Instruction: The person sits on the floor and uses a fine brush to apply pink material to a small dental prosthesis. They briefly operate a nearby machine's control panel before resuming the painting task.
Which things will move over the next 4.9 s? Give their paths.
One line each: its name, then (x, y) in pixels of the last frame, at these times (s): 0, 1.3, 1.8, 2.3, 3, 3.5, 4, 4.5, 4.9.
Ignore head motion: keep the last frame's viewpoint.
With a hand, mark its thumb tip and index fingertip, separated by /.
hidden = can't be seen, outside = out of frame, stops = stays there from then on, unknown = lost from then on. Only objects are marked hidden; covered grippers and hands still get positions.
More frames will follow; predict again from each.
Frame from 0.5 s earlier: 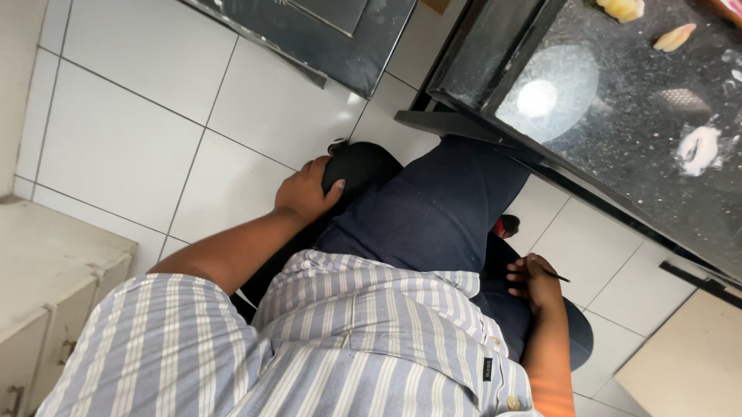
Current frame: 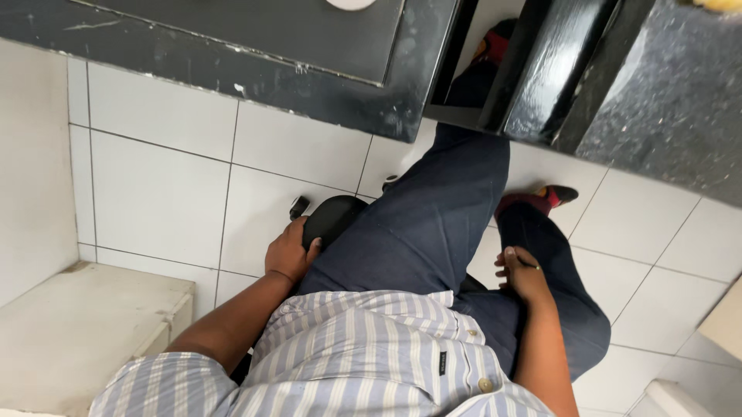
fine brush with blue-grey handle: (525, 263) (652, 262) (493, 131) hidden hidden hidden hidden (593, 279) (635, 382)
small ivory dental prosthesis: hidden hidden hidden hidden hidden hidden hidden (552, 274) (574, 400)
black wheeled office chair: (336, 222) (423, 263) (446, 270) stops
left hand: (324, 233)/(310, 209) (317, 213)/(308, 211) (330, 185)/(328, 177) (288, 203)/(286, 191) (270, 207)/(271, 187) (281, 200)/(281, 182) (355, 186)/(357, 166) (512, 303)/(529, 271) outside
right hand: (501, 237)/(491, 250) (667, 235)/(644, 230) (485, 119)/(490, 128) (487, 43)/(515, 16) (498, 106)/(516, 91) (498, 98)/(516, 79) (480, 80)/(508, 69) (570, 282)/(582, 267) outside/(622, 369)

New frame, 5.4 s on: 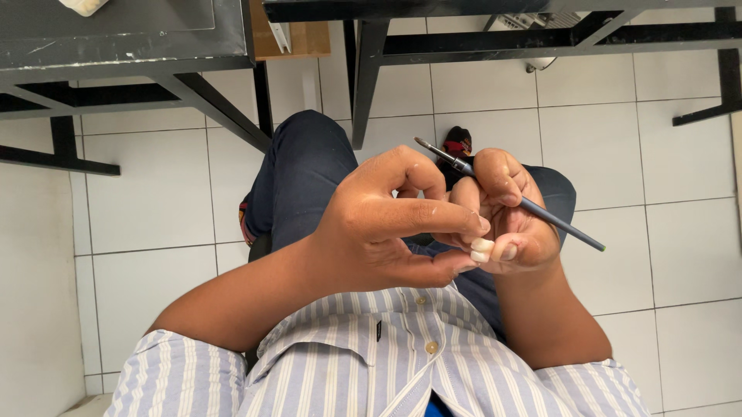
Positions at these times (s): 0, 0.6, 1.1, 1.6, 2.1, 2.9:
fine brush with blue-grey handle: (510, 196) (533, 187) (563, 89) (625, 81) (673, 89) outside
small ivory dental prosthesis: (481, 249) (489, 214) (498, 81) outside outside outside
left hand: (475, 258)/(477, 225) (482, 218)/(494, 193) (493, 84)/(504, 40) outside (355, 13)/outside outside
right hand: (508, 246)/(511, 196) (510, 211)/(526, 188) (523, 98)/(549, 97) (682, 102)/(617, 86) (642, 65)/(648, 56) outside

